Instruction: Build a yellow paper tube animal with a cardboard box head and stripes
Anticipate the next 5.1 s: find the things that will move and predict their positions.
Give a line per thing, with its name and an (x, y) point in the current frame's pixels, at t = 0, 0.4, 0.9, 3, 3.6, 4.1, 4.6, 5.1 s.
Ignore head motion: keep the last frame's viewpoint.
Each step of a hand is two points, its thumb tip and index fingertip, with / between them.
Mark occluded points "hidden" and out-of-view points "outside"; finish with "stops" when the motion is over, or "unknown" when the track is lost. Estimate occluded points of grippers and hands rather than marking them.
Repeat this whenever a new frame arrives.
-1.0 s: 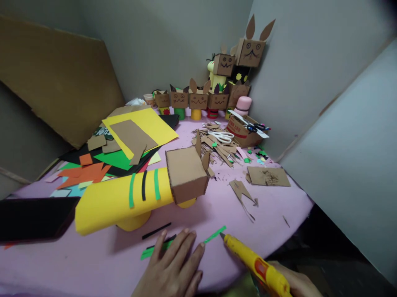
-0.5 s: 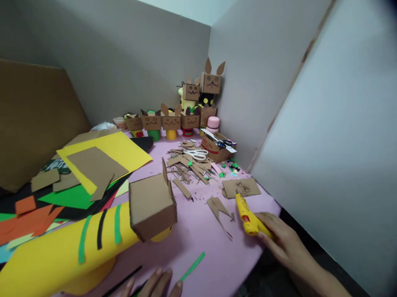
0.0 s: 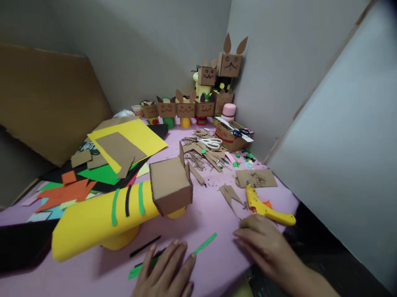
single green paper strip: (206, 243) (206, 244) (207, 245) hidden hidden hidden (198, 281) outside
left hand: (189, 280)/(194, 260) (190, 280)/(194, 260) (182, 278)/(190, 257) outside unknown
right hand: (244, 235)/(235, 234) (218, 234)/(214, 237) (220, 234)/(216, 238) unknown

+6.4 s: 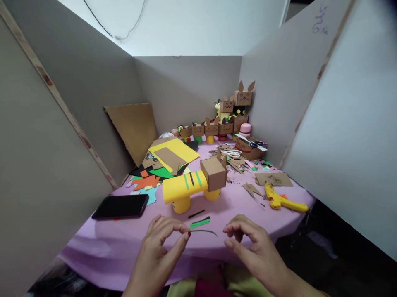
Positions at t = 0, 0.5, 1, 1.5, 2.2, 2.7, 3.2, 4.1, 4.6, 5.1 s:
single green paper strip: (204, 231) (203, 232) (196, 229) (197, 231) (195, 233) (191, 231) (170, 193) (171, 184) stops
left hand: (187, 232)/(186, 236) (185, 235)/(184, 240) (180, 234)/(179, 237) (179, 239)/(179, 241) (177, 239)/(177, 241) (176, 230)/(175, 235) (165, 180)/(165, 184) (174, 174)/(172, 177) stops
right hand: (226, 238)/(225, 237) (221, 238)/(220, 247) (213, 243)/(213, 241) (215, 238)/(213, 245) (212, 239)/(210, 242) (205, 236)/(207, 245) (174, 202)/(177, 209) (171, 189)/(172, 196) stops

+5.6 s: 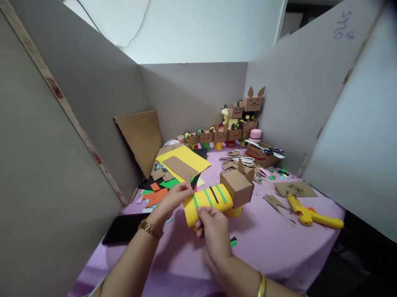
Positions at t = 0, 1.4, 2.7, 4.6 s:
left hand: (196, 188)/(193, 193) (197, 200)/(196, 194) (198, 200)/(193, 197) unknown
right hand: (197, 207)/(200, 215) (202, 227)/(208, 218) (243, 228)/(243, 227) (273, 229)/(273, 240)

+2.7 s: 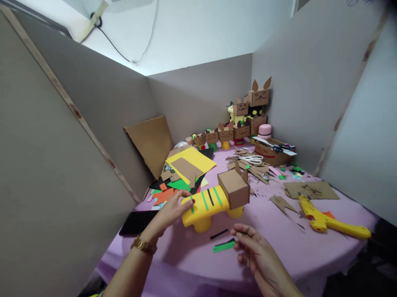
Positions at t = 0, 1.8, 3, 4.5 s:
single black paper strip: (219, 233) (219, 233) (219, 233) (229, 234)
pair of green paper strips: (224, 247) (224, 247) (212, 236) (211, 242)
right hand: (234, 230)/(237, 229) (268, 233)/(269, 244) (238, 239)/(235, 242) (243, 235)/(241, 243)

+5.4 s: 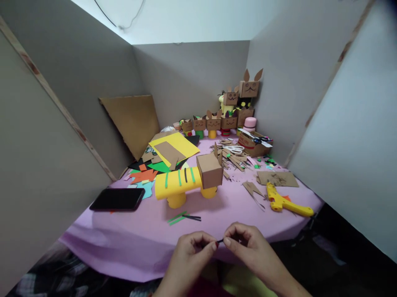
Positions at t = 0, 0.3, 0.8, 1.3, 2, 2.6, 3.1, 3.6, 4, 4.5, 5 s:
single black paper strip: (220, 241) (216, 251) (210, 248) (211, 245) (216, 241) (217, 246) (216, 245) (214, 249) (221, 247) (229, 219) (228, 213)
left hand: (217, 244)/(218, 253) (216, 254)/(215, 259) (213, 246)/(209, 254) (213, 250)/(209, 255) (212, 245)/(209, 252) (220, 247)/(213, 253) (216, 248)/(220, 251) (218, 251)/(225, 252) (222, 245)/(223, 260) (226, 220)/(224, 230) (221, 223)/(225, 215)
right hand: (222, 239)/(225, 247) (217, 248)/(221, 256) (208, 244)/(214, 249) (212, 245)/(216, 248) (221, 234)/(224, 244) (218, 244)/(221, 254) (221, 243)/(224, 253) (216, 247)/(222, 253) (220, 244)/(226, 251) (234, 218)/(237, 224) (233, 212)/(232, 215)

